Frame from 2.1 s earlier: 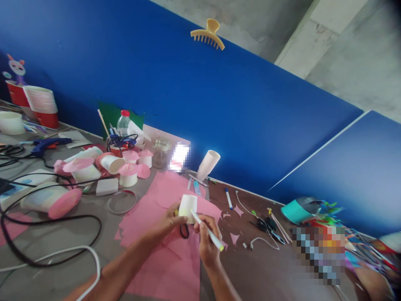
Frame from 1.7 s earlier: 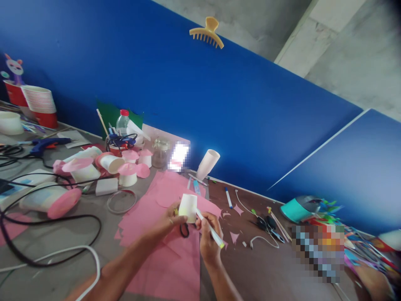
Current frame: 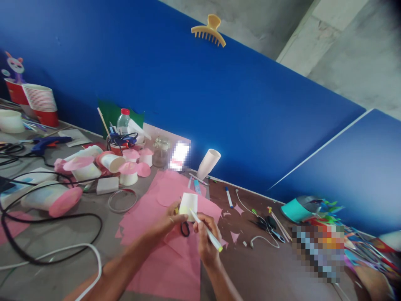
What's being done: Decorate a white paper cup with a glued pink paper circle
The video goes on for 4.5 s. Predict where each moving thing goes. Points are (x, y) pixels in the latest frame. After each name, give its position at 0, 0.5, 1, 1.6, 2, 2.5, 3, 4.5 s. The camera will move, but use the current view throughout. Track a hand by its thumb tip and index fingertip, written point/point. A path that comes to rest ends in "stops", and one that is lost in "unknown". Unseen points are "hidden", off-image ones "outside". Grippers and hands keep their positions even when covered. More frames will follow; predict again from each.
white marker with yellow end: (207, 232) (209, 232) (207, 232) (206, 231) (209, 230) (210, 230) (211, 229) (208, 220)
left hand: (188, 216)/(191, 209) (189, 213)/(191, 207) (188, 214)/(191, 207) (189, 214)/(190, 206) (188, 213)/(190, 207) (188, 213)/(190, 205) (189, 214)/(190, 205) (187, 207)/(187, 200)
right hand: (202, 223)/(197, 218) (203, 222)/(198, 220) (201, 223)/(196, 219) (200, 223)/(196, 219) (204, 221)/(199, 218) (203, 221)/(198, 219) (205, 218)/(200, 217) (201, 215)/(203, 205)

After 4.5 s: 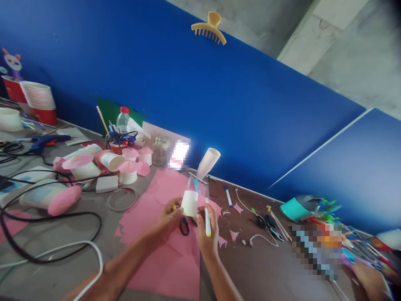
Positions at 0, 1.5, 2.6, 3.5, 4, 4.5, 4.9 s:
white marker with yellow end: (207, 219) (208, 228) stops
left hand: (187, 206)/(187, 198) (193, 215)/(191, 201) stops
right hand: (200, 214)/(203, 204) (203, 220)/(197, 216) (200, 219)/(196, 214) (201, 219)/(196, 216) (203, 217)/(198, 213) (204, 217)/(198, 216) (202, 219)/(197, 217)

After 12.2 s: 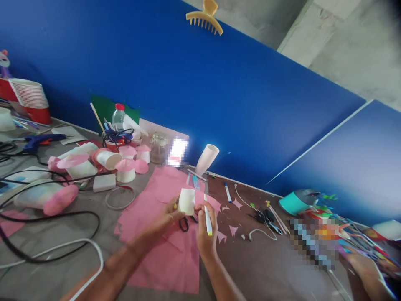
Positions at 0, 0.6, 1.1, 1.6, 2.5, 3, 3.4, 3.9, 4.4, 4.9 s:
white marker with yellow end: (207, 217) (208, 223) (207, 228) (205, 224) (205, 230) (205, 230) stops
right hand: (203, 211)/(201, 203) (202, 215)/(199, 207) (201, 219)/(193, 213) (199, 219)/(195, 213) stops

